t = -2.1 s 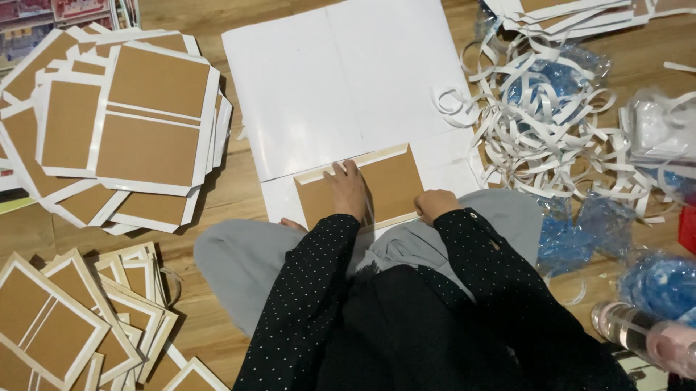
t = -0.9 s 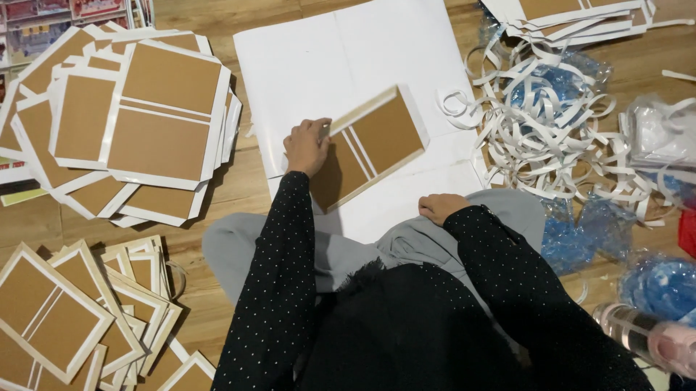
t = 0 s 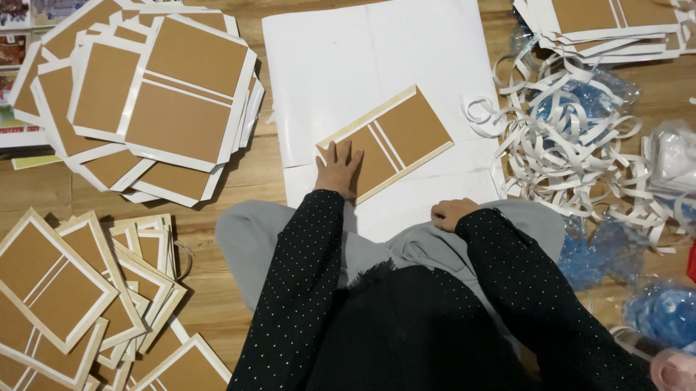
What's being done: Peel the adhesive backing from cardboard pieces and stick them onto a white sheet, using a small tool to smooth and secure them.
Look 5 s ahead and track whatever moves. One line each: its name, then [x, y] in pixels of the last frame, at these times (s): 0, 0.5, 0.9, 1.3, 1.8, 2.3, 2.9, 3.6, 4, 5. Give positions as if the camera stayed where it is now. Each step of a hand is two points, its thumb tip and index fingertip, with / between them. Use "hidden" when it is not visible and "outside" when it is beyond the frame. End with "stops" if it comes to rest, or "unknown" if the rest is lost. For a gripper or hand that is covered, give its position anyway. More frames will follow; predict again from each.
brown cardboard panel with cream border: [386, 146] [388, 151] [391, 151] [389, 146] [391, 150] [388, 150] [393, 151] [395, 152] [394, 153] [378, 186]
small green smoothing tool: hidden [428, 204] [422, 201] [377, 130] [420, 104] [320, 139] [434, 106] [466, 153] [496, 183] [496, 183]
left hand: [353, 199]/[361, 152] [346, 193]/[363, 157] [346, 191]/[364, 158] [348, 188]/[364, 156] [347, 192]/[365, 158] [351, 190]/[360, 166] [347, 190]/[367, 156] [349, 199]/[368, 157] [363, 167]/[347, 135] [324, 142]/[321, 135]
right hand: [437, 223]/[438, 222] [437, 207]/[432, 201] [421, 217]/[426, 199] [379, 141]/[380, 125] [419, 113]/[427, 106] [330, 145]/[331, 135] [431, 117]/[440, 113] [465, 163]/[475, 159] [438, 187]/[438, 188] [413, 191]/[418, 179]

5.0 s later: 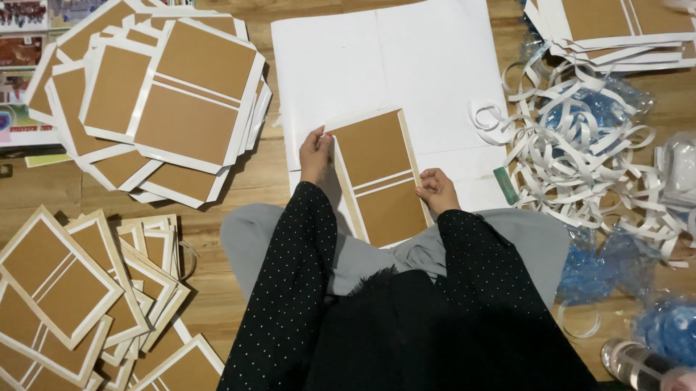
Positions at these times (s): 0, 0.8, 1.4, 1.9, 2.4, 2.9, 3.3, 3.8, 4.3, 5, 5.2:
brown cardboard panel with cream border: [383, 182] [376, 177] [383, 175] [381, 175] [382, 178] [392, 185] [395, 188] [394, 180] [393, 175] [403, 165] [393, 140]
small green smoothing tool: [506, 185] [506, 185] [506, 185] [506, 185] [506, 185] [506, 185] [506, 185] [506, 185] [506, 185] [496, 176] [493, 173]
white adhesive backing strip: hidden hidden [381, 101] [340, 120] [447, 81] hidden hidden hidden hidden hidden hidden
left hand: [330, 138]/[328, 131] [340, 135]/[334, 123] [347, 129]/[343, 119] [349, 133]/[343, 122] [344, 133]/[342, 118] [352, 131]/[366, 121] [360, 135]/[370, 125] [367, 137]/[379, 121] [370, 139]/[373, 121] [370, 147]/[368, 146] [372, 109]/[363, 80]
right hand: [417, 189]/[422, 177] [341, 117]/[342, 123] [353, 110]/[354, 111] [347, 115]/[352, 119] [483, 73]/[482, 64] [429, 118]/[429, 99] [404, 133]/[403, 128] [401, 131]/[398, 124] [412, 137]/[411, 116] [445, 101]/[447, 105] [459, 118]/[463, 122]

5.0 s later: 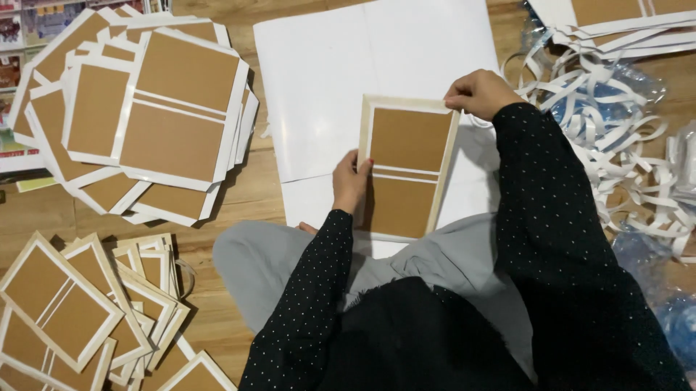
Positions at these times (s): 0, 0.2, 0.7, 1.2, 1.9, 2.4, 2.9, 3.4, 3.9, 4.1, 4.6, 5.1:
brown cardboard panel with cream border: [405, 174] [393, 150] [360, 149] [363, 148] [362, 145] [385, 171] [387, 190] [388, 199] [381, 200] [384, 197] [388, 199] [391, 195]
small green smoothing tool: [498, 175] [497, 173] [493, 169] [415, 148] [423, 183] hidden hidden hidden hidden hidden hidden hidden
white adhesive backing strip: hidden hidden hidden hidden hidden hidden hidden hidden [339, 142] [340, 141] [374, 118] [581, 110]
left hand: [369, 157]/[367, 154] [368, 119]/[357, 90] [388, 178]/[376, 146] [386, 181]/[379, 146] [387, 179]/[379, 143] [390, 202]/[396, 174] [336, 173]/[313, 166] [346, 153]/[338, 149] [345, 155]/[340, 143] [348, 153]/[344, 143] [352, 151]/[348, 140] [358, 140]/[349, 142]
right hand: [448, 103]/[449, 108] [463, 121]/[467, 126] [494, 173]/[501, 167] [419, 155]/[423, 150] [425, 191]/[430, 184] [438, 173]/[444, 153] [433, 198]/[440, 190] [436, 218]/[441, 215] [357, 140]/[354, 142] [353, 135]/[354, 141] [386, 110]/[386, 109] [552, 113]/[533, 105]

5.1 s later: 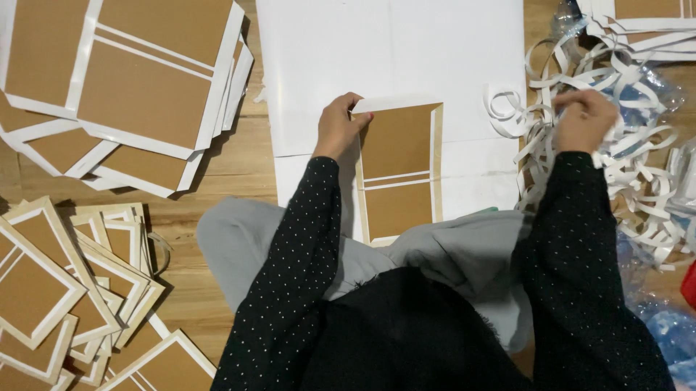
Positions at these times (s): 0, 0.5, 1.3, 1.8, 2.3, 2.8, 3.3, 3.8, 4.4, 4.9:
brown cardboard panel with cream border: [397, 179] [390, 176] [393, 169] [392, 163] [394, 161] [398, 158] [399, 162] [404, 163] stops
small green smoothing tool: hidden hidden hidden hidden hidden [477, 174] [371, 98] [446, 90] [368, 97] [469, 107]
left hand: [368, 114]/[358, 116] [357, 107]/[368, 94] [371, 119]/[386, 94] [366, 126]/[372, 102] [356, 141]/[365, 109] [380, 164]/[366, 116] [397, 182]/[370, 122] [398, 176]/[371, 117] [397, 183]/[371, 121] [402, 186]/[374, 124]
right hand: [576, 108]/[559, 96] [412, 111]/[409, 92] [414, 104]/[411, 99] [425, 120]/[425, 94] [454, 191]/[471, 177] [485, 184]/[492, 173] [384, 111]/[386, 102] [447, 103]/[454, 96] [378, 110]/[381, 101] [466, 121]/[477, 116]

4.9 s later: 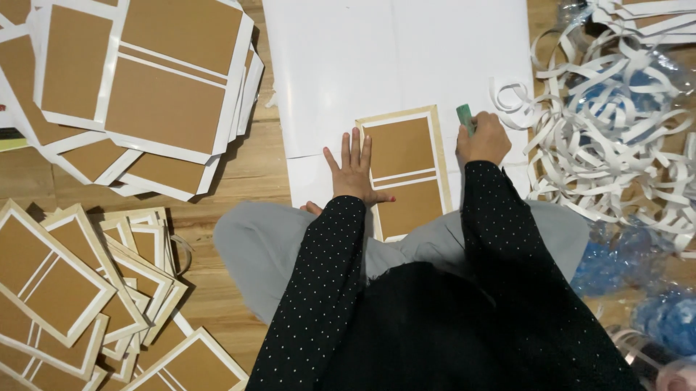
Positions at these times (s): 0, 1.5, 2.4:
brown cardboard panel with cream border: [403, 177] [409, 154] [398, 153]
small green smoothing tool: [465, 117] [492, 134] [486, 161]
left hand: [400, 200]/[369, 140] outside/[657, 378] [370, 183]/[360, 174]
right hand: [464, 132]/[475, 126] [492, 149]/[498, 125] [445, 160]/[447, 148]

